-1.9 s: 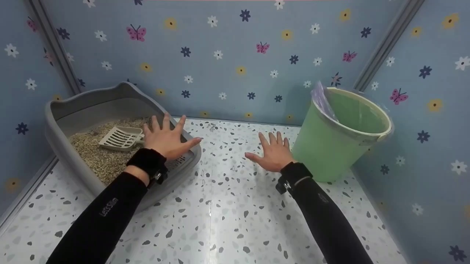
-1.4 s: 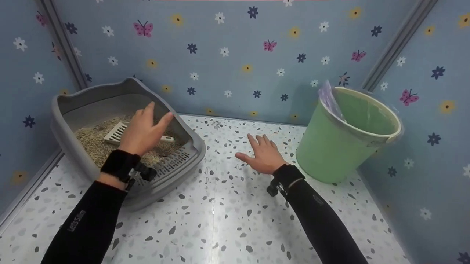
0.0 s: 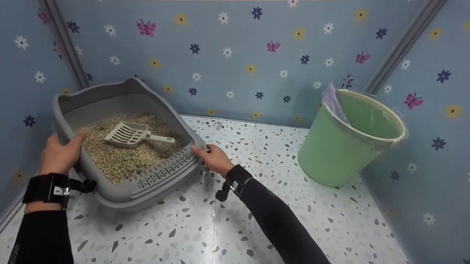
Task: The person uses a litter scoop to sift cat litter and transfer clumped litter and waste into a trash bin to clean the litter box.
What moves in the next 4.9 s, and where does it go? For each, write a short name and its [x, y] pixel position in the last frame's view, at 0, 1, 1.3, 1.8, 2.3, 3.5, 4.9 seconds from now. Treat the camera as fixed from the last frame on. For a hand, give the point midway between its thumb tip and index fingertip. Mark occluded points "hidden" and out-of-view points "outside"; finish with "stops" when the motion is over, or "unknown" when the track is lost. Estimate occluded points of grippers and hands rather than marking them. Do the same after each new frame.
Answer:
gray plastic litter box: [127, 143] [128, 144] [137, 144] [166, 149] [173, 150] [181, 152] [197, 157]
left hand: [63, 128] [70, 129] [79, 124] [112, 121] [122, 120] [133, 121] [152, 122]
right hand: [193, 144] [191, 151] [196, 157] [211, 173] [219, 177] [228, 171] [238, 164]

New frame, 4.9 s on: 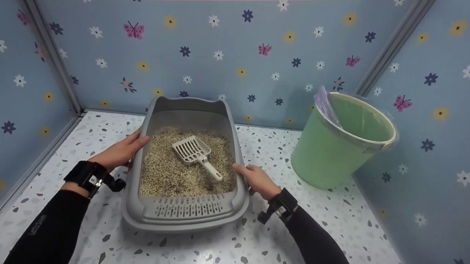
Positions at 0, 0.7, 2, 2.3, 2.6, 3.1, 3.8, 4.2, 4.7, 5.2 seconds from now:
gray plastic litter box: [188, 163] [192, 168] stops
beige slotted litter scoop: [195, 153] [195, 153] [195, 153] [195, 153] [195, 153] [202, 155] [199, 150] [205, 148] [226, 167] [229, 159]
left hand: [141, 127] [147, 131] [145, 143] stops
right hand: [230, 168] [236, 177] [236, 172] [236, 171] [236, 167] [218, 165] [216, 165] [224, 150] [238, 147] [233, 138]

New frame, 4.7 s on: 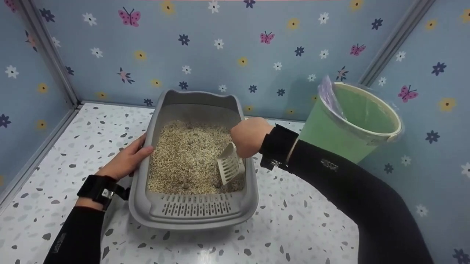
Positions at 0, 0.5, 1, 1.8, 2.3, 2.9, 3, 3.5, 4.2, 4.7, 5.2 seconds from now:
beige slotted litter scoop: [231, 163] [235, 154] [235, 153] [237, 152] [235, 150] [230, 152] [225, 151] [182, 155] [174, 154] [173, 151] [171, 151]
right hand: [241, 140] [236, 130] [224, 126] [228, 124] [229, 132] [225, 130] [223, 131] [196, 151] [186, 151] stops

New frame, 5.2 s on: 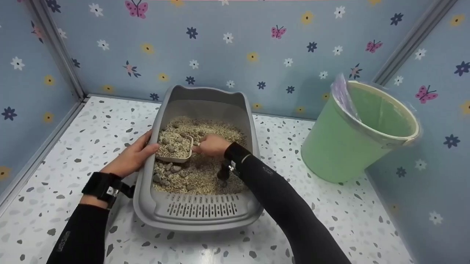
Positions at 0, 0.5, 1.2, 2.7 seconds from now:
beige slotted litter scoop: [177, 148] [177, 147] [177, 146] [181, 137]
bunch of gray litter clumps: hidden [174, 144] [174, 143] [178, 135]

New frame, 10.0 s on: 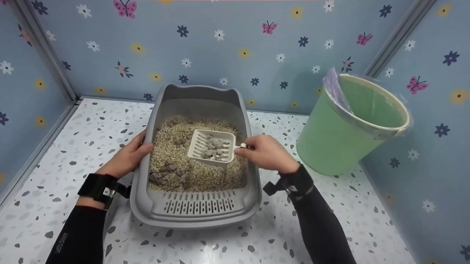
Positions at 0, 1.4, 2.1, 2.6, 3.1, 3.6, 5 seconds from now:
beige slotted litter scoop: [215, 148] [212, 150] [220, 149] [281, 108] [365, 73] [363, 91] [309, 90]
bunch of gray litter clumps: [213, 148] [210, 150] [218, 150] [280, 110] [363, 76] [361, 95] hidden
right hand: [239, 151] [239, 152] [243, 150] [300, 121] [369, 95] [372, 110] [322, 103]

